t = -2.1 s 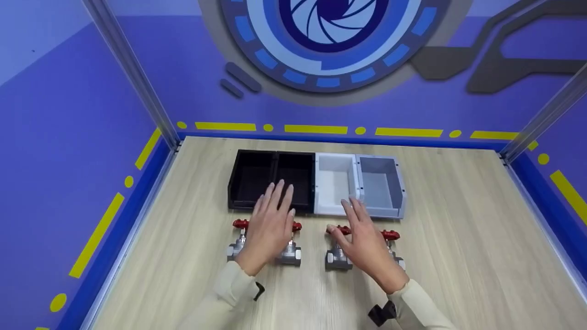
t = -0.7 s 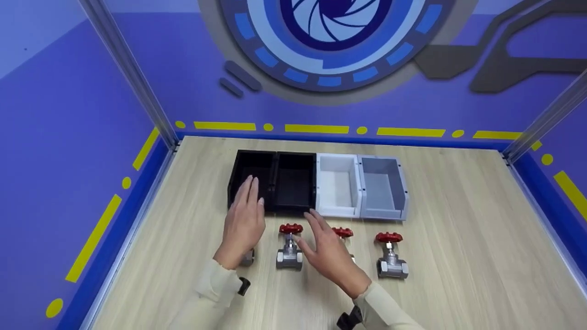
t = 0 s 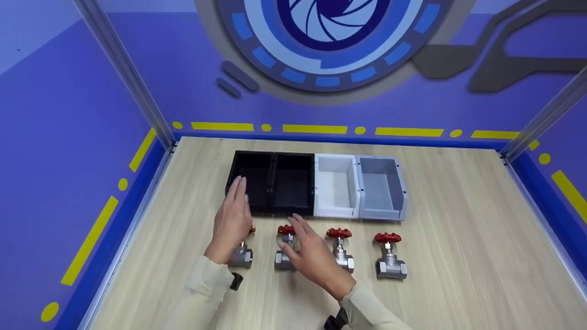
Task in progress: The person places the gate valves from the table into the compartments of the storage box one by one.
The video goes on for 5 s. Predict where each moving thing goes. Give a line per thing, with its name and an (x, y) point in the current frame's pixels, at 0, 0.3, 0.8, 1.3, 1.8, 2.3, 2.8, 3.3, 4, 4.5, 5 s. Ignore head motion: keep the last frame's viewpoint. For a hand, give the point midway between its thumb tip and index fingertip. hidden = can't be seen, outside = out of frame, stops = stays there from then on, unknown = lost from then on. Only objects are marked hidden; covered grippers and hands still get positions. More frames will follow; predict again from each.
left hand: (250, 189) (246, 191) (241, 191) (236, 191) (232, 191) stops
right hand: (288, 232) (279, 237) (265, 247) (259, 248) (254, 248) (250, 249) (248, 248) (249, 248) (247, 249) stops

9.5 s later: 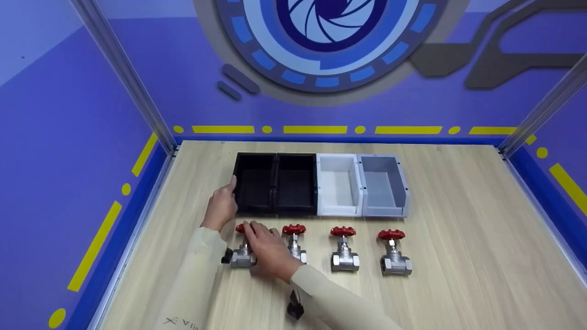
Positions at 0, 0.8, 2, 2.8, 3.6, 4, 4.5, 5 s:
steel gate valve with red handwheel: (245, 247) (245, 247) (248, 244) (248, 240) (249, 233) (250, 229) (250, 226) (250, 223)
right hand: (252, 247) (252, 248) (256, 245) (255, 241) (257, 234) (257, 231) (257, 228) (257, 224)

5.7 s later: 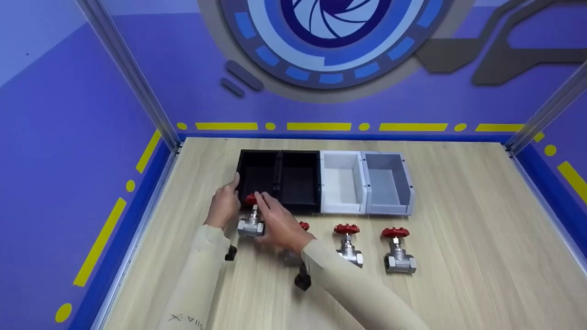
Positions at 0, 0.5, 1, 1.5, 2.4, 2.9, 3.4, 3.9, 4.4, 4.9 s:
steel gate valve with red handwheel: (253, 217) (253, 215) (253, 213) (253, 211) (254, 203) (256, 201) (256, 199) (255, 197) (254, 194) (254, 192)
right hand: (260, 218) (260, 216) (259, 213) (260, 211) (261, 204) (261, 202) (262, 199) (262, 198) (261, 195) (260, 192)

